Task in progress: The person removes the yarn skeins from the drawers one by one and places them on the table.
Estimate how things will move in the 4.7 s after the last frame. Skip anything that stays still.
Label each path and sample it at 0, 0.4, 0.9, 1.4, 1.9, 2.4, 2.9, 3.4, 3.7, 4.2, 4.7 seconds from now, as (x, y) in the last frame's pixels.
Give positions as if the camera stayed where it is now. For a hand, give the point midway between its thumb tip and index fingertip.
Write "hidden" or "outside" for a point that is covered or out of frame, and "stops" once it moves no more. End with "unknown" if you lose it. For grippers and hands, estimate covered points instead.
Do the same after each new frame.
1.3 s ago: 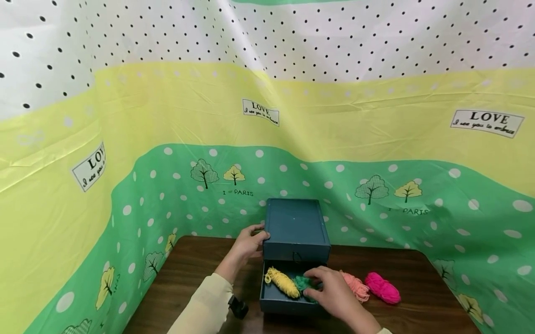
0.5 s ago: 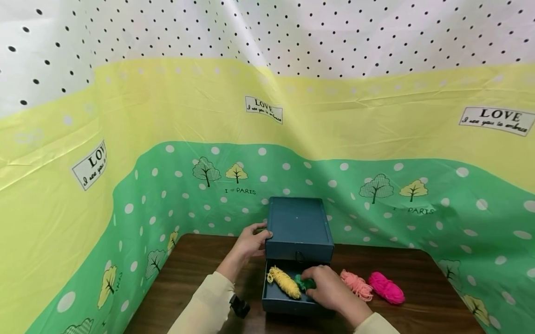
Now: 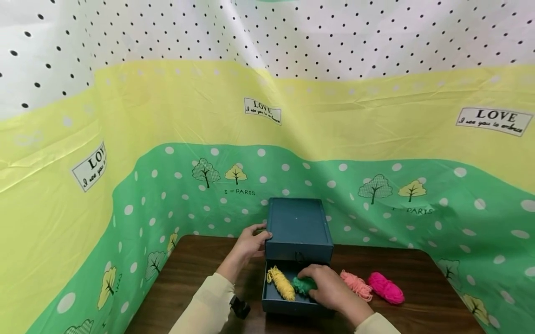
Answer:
green yarn skein: (305, 286) (308, 281) (325, 275) (345, 272) (372, 271) (392, 276) (403, 280) (407, 286) (407, 287) stops
right hand: (312, 288) (314, 284) (330, 277) (353, 272) (380, 272) (401, 277) (411, 280) (416, 288) (416, 291) (418, 294) (418, 288)

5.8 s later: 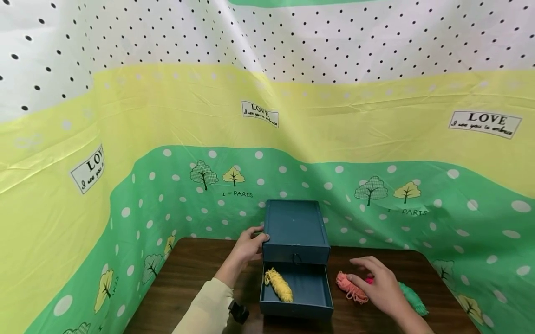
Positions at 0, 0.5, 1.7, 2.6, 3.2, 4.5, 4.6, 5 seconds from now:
yellow yarn skein: (279, 286) (279, 286) (279, 286) (279, 284) (281, 286) (294, 282) (296, 282) (307, 278)
right hand: (357, 270) (338, 270) (300, 288) (287, 291) (293, 291) (312, 284) (315, 283) (326, 281)

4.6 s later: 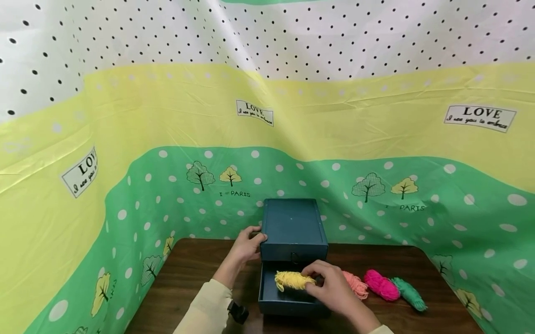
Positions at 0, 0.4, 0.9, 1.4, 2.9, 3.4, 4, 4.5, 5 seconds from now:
yellow yarn skein: (294, 280) (305, 277) (324, 273) (340, 275) (349, 303) stops
right hand: (313, 282) (324, 279) (343, 276) (360, 278) (367, 307) (367, 308) (362, 299) (349, 294) (337, 296)

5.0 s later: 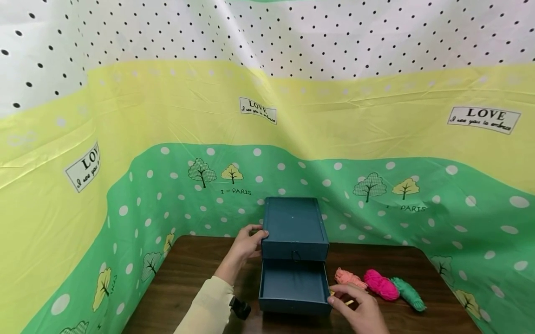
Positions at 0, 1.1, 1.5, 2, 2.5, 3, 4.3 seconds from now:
blue drawer: (294, 291) (294, 291) (294, 291) (294, 291) (294, 291) (295, 291) (295, 278)
right hand: (338, 295) (325, 311) (317, 319) (309, 324) (306, 327) (301, 324) (303, 299)

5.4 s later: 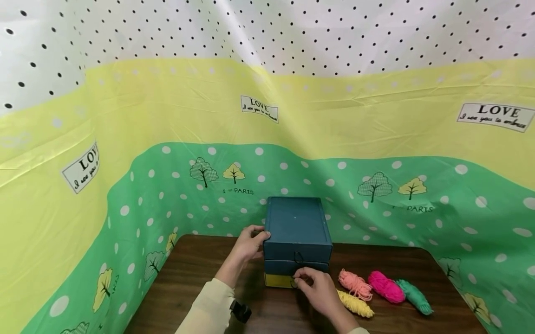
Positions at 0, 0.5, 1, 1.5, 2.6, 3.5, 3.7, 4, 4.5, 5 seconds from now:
yellow drawer: (291, 281) (291, 281) (291, 281) (294, 280) (294, 285) (295, 293) (296, 296) (295, 299) (296, 302) (295, 303)
right hand: (303, 280) (303, 279) (308, 285) (303, 292) (302, 301) (303, 318) (304, 323) (305, 330) outside unknown

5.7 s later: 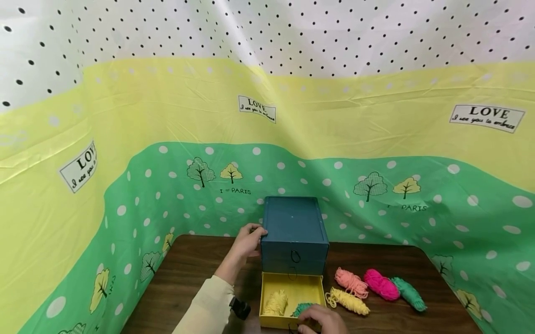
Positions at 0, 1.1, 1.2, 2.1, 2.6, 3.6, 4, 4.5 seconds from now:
green yarn skein: (304, 310) (305, 309) (304, 309) (300, 308) (300, 305) (325, 295) (345, 293) (369, 295)
right hand: (308, 326) (308, 310) (308, 310) (303, 313) (303, 308) (326, 292) (347, 289) (372, 293)

